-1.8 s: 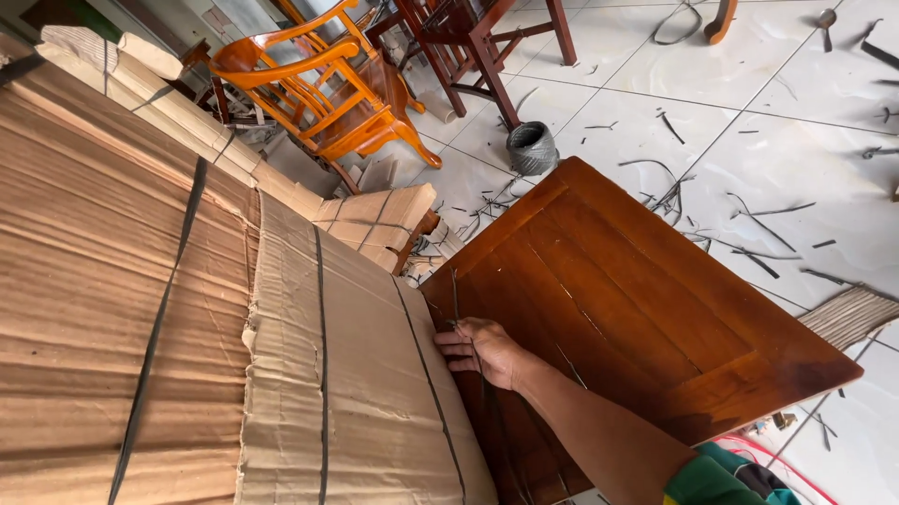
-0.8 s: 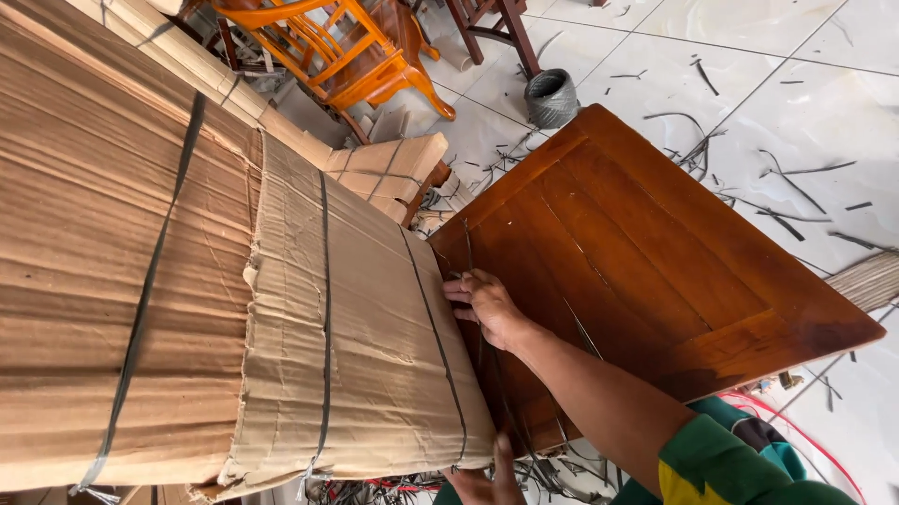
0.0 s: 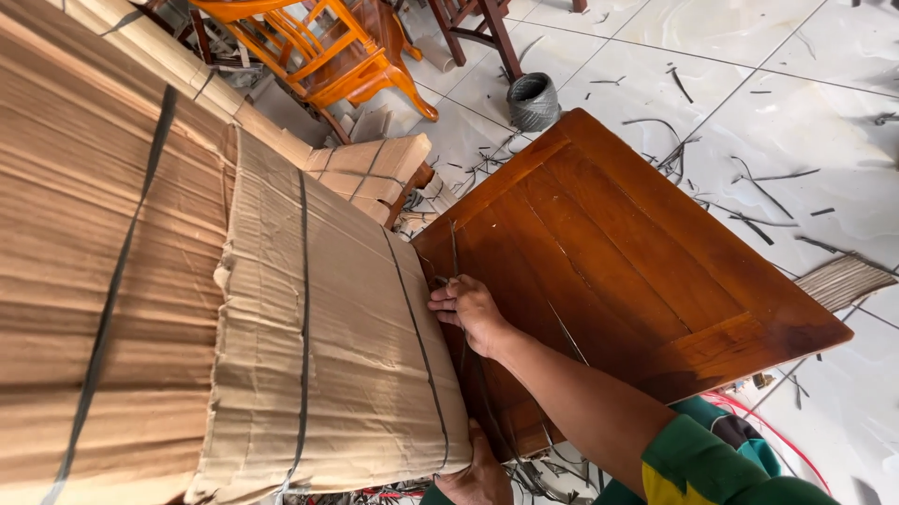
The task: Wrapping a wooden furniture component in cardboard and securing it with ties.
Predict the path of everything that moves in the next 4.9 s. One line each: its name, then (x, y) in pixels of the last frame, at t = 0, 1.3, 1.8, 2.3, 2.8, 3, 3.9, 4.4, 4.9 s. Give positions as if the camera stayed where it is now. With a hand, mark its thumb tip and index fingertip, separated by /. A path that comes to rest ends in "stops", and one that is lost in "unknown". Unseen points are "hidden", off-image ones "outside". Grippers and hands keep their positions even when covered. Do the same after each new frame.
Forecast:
grey plastic tying string: (464, 334) (677, 329) (686, 334) (675, 339) (672, 353) (686, 365) (562, 364) (627, 462) (590, 468)
left hand: (472, 433)/(457, 421) (483, 443)/(433, 446) (499, 459)/(470, 456) (626, 473)/(597, 440) (696, 432)/(638, 377) (682, 374)/(671, 365) (505, 434)/(514, 411) outside/(642, 504) (608, 488)/(628, 473)
right hand: (452, 286)/(442, 291) (731, 327)/(707, 341) (734, 335)/(715, 346) (718, 341)/(707, 354) (702, 349)/(695, 364) (693, 360)/(702, 382) (726, 315)/(700, 337) (626, 453)/(619, 467) outside

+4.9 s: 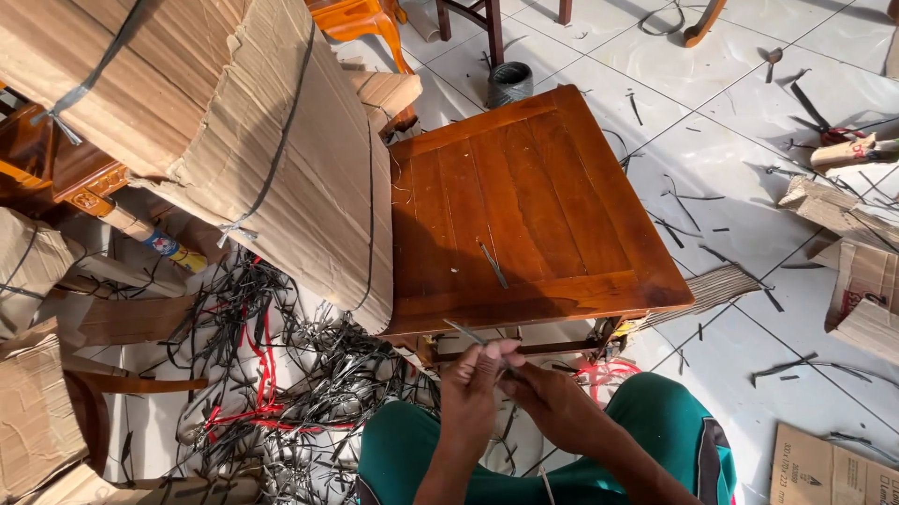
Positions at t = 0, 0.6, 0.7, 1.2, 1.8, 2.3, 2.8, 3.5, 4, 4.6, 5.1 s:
grey plastic tying string: (485, 346) (499, 330) (487, 329) (497, 343) (517, 346) (521, 372) (522, 357) (513, 368) (523, 374) (516, 369) (512, 369)
left hand: (494, 350)/(514, 348) (500, 353)/(514, 370) (491, 352)/(506, 367) (497, 366)/(511, 375) (514, 361)/(526, 349) (523, 376)/(535, 376) (509, 367)/(507, 370) (504, 372)/(511, 375) (516, 382)/(518, 388) (513, 379)/(513, 382) (507, 376)/(516, 376)
right hand: (514, 386)/(511, 390) (560, 361)/(563, 369) (582, 344)/(579, 356) (587, 333)/(565, 321) (526, 372)/(521, 377) (529, 375)/(513, 352) (561, 349)/(558, 363) (528, 389)/(519, 385) (521, 375)/(519, 381) (527, 375)/(522, 367) (516, 376)/(516, 378)

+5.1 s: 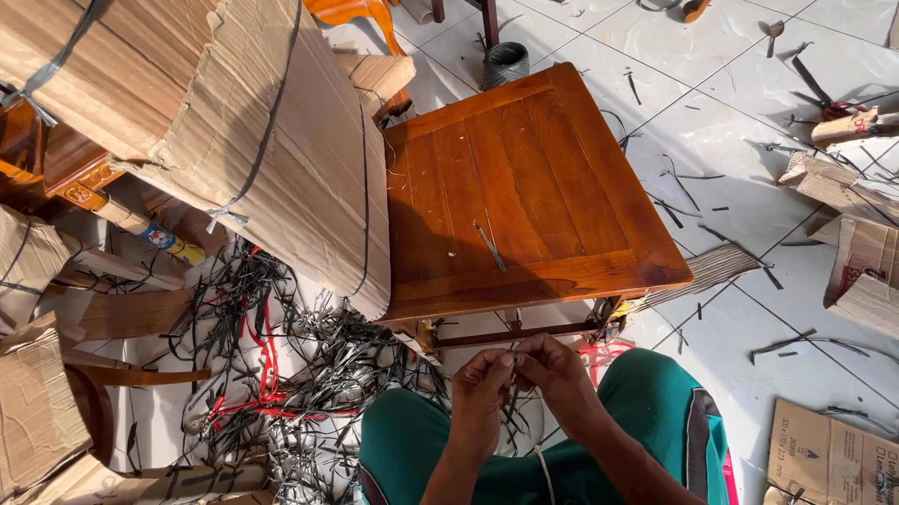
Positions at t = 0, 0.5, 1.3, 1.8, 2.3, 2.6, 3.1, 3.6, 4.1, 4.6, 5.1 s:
grey plastic tying string: (513, 355) (517, 355) (513, 345) (509, 354) (507, 375) (510, 373) (479, 338) (478, 330) (508, 307) (500, 317) (499, 353)
left hand: (508, 361)/(517, 361) (517, 368)/(524, 359) (505, 352)/(506, 350) (509, 353)/(515, 346) (494, 367)/(497, 376) (490, 370)/(492, 381) (449, 341)/(452, 344) (458, 350)/(459, 355) (404, 350)/(407, 351) (439, 346)/(441, 345) (472, 361)/(475, 361)
right hand: (517, 362)/(516, 363) (526, 354)/(513, 358) (523, 344)/(516, 344) (514, 362)/(504, 328) (524, 385)/(532, 384) (532, 381)/(539, 381) (525, 352)/(511, 341) (523, 348)/(515, 355) (642, 282)/(638, 269) (592, 295)/(578, 307) (521, 362)/(520, 306)

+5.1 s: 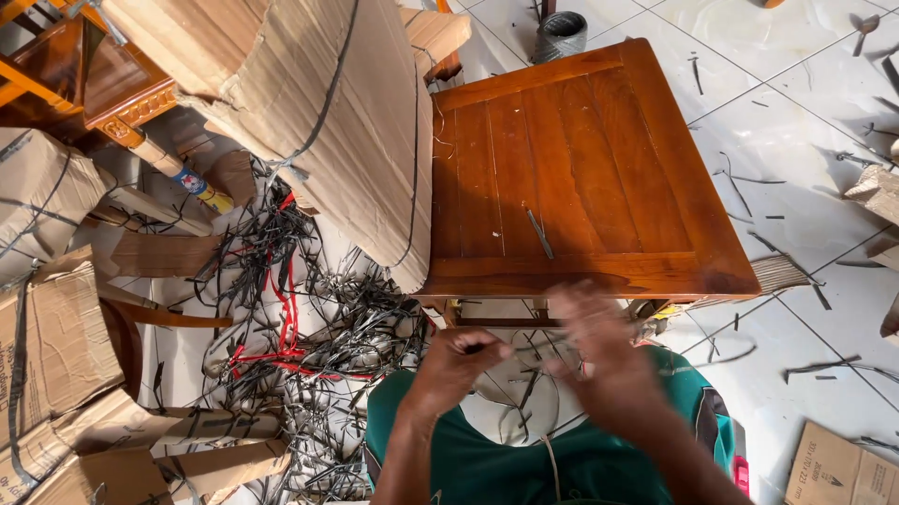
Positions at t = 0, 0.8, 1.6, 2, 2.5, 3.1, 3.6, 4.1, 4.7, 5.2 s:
grey plastic tying string: (534, 348) (476, 334) (442, 251) (447, 258) (463, 290) (443, 259) (455, 266) (436, 242) (444, 241) (447, 235)
left hand: (505, 352)/(508, 353) (483, 333)/(483, 341) (380, 332)/(393, 331) (386, 327)/(398, 328) (393, 328)/(407, 330) (496, 321)/(498, 311) (516, 306)/(519, 307) (460, 321)/(469, 317) (395, 235)/(411, 235) (400, 237)/(402, 239)
right hand: (559, 362)/(565, 303) (487, 344)/(485, 331) (459, 241)/(457, 242) (461, 253)/(457, 240) (456, 257)/(464, 251) (452, 251)/(450, 248) (460, 273)/(460, 261) (464, 248)/(457, 233) (446, 242)/(453, 242) (449, 240)/(455, 234)

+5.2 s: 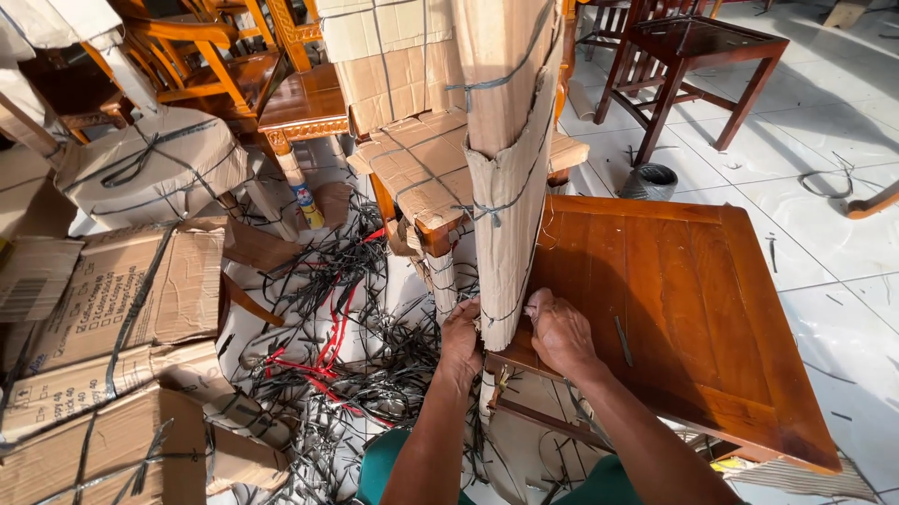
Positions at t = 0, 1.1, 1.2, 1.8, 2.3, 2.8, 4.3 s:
grey plastic tying string: (527, 311) (668, 248) (692, 203) outside outside outside outside
left hand: (480, 298)/(479, 299) (467, 136)/(469, 134) (487, 67)/(492, 71) outside outside outside outside
right hand: (530, 317)/(537, 313) (684, 278)/(674, 268) (717, 258)/(699, 251) (895, 81)/(848, 88) outside outside outside

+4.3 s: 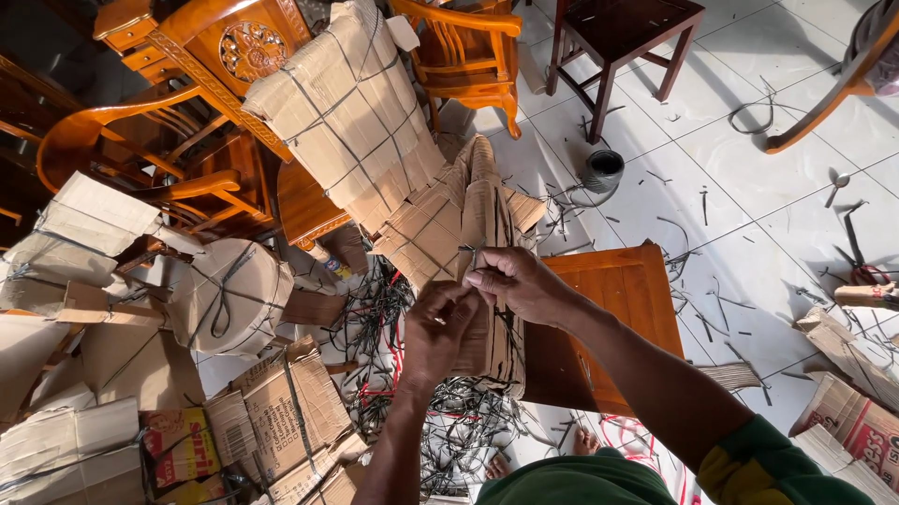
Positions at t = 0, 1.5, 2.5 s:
grey plastic tying string: (471, 274) (517, 272) (496, 320)
left hand: (475, 295)/(474, 285) (488, 274)/(498, 280) (497, 272)/(502, 276)
right hand: (468, 277)/(480, 294) (561, 294)/(554, 296) (521, 380)/(521, 363)

